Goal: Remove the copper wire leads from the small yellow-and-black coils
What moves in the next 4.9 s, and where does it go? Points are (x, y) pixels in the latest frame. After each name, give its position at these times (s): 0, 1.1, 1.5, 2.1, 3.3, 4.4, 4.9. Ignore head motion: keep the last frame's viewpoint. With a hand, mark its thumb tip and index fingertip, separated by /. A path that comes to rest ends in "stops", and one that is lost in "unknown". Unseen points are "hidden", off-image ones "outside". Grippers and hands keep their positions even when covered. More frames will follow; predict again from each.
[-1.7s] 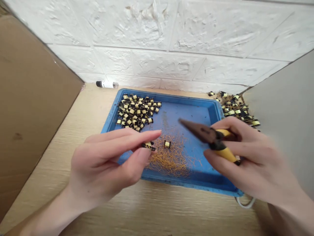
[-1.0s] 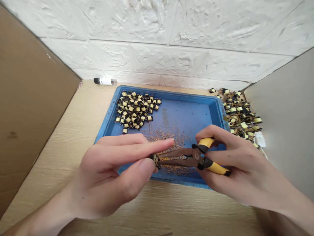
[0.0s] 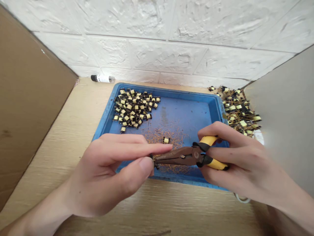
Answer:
yellow-handled needle-nose pliers: (199, 155) (200, 152) (205, 153) (205, 151) (210, 157) (205, 161) (197, 147)
small yellow-and-black coil: (154, 161) (151, 154) (153, 152) (152, 150) (154, 167) (153, 170) (151, 144)
left hand: (151, 155)/(180, 153) (151, 153)/(176, 148) (149, 151)/(174, 144) (150, 145)/(171, 141) (156, 165)/(161, 185) (159, 172)/(164, 185) (149, 144)/(162, 151)
right hand: (205, 154)/(218, 173) (208, 151)/(222, 169) (206, 150)/(217, 167) (206, 148)/(212, 163) (206, 157)/(221, 161) (209, 164)/(221, 167) (205, 146)/(215, 164)

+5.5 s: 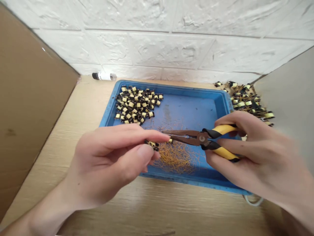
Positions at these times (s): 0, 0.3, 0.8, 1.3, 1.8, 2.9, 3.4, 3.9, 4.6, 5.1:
yellow-handled needle-nose pliers: (204, 138) (202, 140) (202, 139) (191, 133) (186, 135) (188, 138) (187, 137) (186, 137) (195, 124) (196, 124)
left hand: (149, 145)/(174, 144) (151, 147)/(177, 141) (143, 138)/(169, 137) (125, 107)/(132, 93) (130, 111)/(135, 107) (141, 133)/(151, 133) (141, 133)/(151, 134) (140, 133)/(148, 134) (150, 142)/(143, 152) (147, 140)/(153, 141)
right hand: (212, 143)/(214, 158) (210, 143)/(217, 159) (210, 143)/(215, 158) (189, 139)/(205, 149) (186, 140)/(199, 147) (187, 140)/(199, 151) (186, 141)/(198, 150) (185, 140)/(198, 151) (192, 129)/(203, 145) (191, 129)/(200, 145)

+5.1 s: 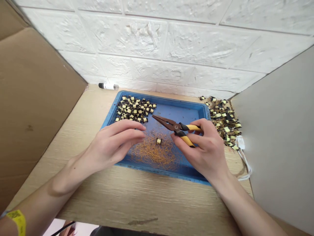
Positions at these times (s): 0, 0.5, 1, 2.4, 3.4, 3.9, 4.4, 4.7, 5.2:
left hand: (139, 138)/(143, 140) (137, 138)/(140, 143) (138, 138)/(132, 148) (136, 133)/(140, 134) stops
right hand: (174, 132)/(182, 145) (174, 133)/(183, 146) (174, 133)/(183, 147) (172, 131)/(182, 141) (174, 131)/(178, 135) (176, 131)/(177, 134) (177, 134)/(182, 147) (176, 134)/(183, 148) (175, 136)/(181, 150)

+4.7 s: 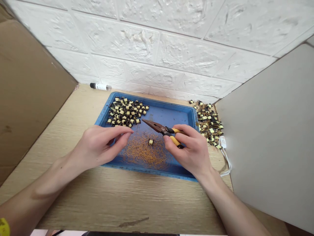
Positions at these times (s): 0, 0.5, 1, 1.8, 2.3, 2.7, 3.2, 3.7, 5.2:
yellow-handled needle-nose pliers: (165, 130) (164, 133) (164, 131) (166, 127) (166, 127) (167, 127) (167, 126) (172, 121) (168, 127)
left hand: (128, 133)/(131, 135) (128, 133)/(131, 134) (128, 133)/(131, 135) (128, 133)/(131, 134) (128, 133)/(132, 134) (128, 133)/(132, 134) (131, 134)/(115, 150) (125, 130)/(110, 152) (125, 131)/(133, 124)
right hand: (167, 135)/(173, 148) (166, 137)/(172, 149) (166, 136)/(171, 149) (167, 133)/(171, 144) (168, 132)/(172, 144) (168, 133)/(173, 144) (168, 132)/(173, 141) (170, 126)/(173, 135) (165, 130)/(170, 135)

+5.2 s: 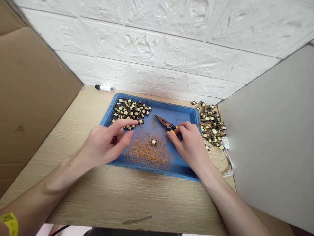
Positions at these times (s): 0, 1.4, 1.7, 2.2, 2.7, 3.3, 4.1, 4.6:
small yellow-and-black coil: (208, 148) (208, 148) (208, 148) (211, 149) (192, 137) (130, 134) (132, 131) (132, 131)
left hand: (129, 131)/(137, 124) (131, 133)/(126, 149) (130, 136)/(125, 149) (135, 135)/(128, 149) (139, 137)/(124, 151) (132, 132)/(132, 138) (130, 131)/(132, 134) (131, 131)/(133, 133)
right hand: (168, 130)/(172, 135) (216, 124)/(207, 126) (215, 149)/(210, 149) (210, 151)/(209, 150) (194, 141)/(193, 135) (137, 136)/(130, 138) (133, 134)/(135, 133) (135, 132)/(135, 134)

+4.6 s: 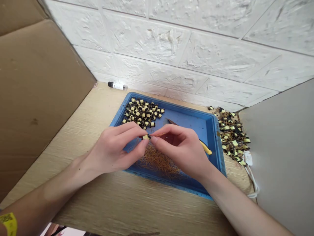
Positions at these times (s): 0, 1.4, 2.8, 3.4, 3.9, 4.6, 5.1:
left hand: (145, 136)/(147, 138) (141, 135)/(140, 142) (143, 135)/(145, 137) (143, 138)/(143, 143) (146, 134)/(145, 142) (148, 137)/(146, 146) (149, 136)/(146, 140)
right hand: (150, 138)/(149, 140) (153, 137)/(156, 137) (151, 139)/(153, 143) (152, 138)/(150, 144) (150, 142)/(149, 147) (152, 141)/(153, 148) (155, 139)/(153, 144)

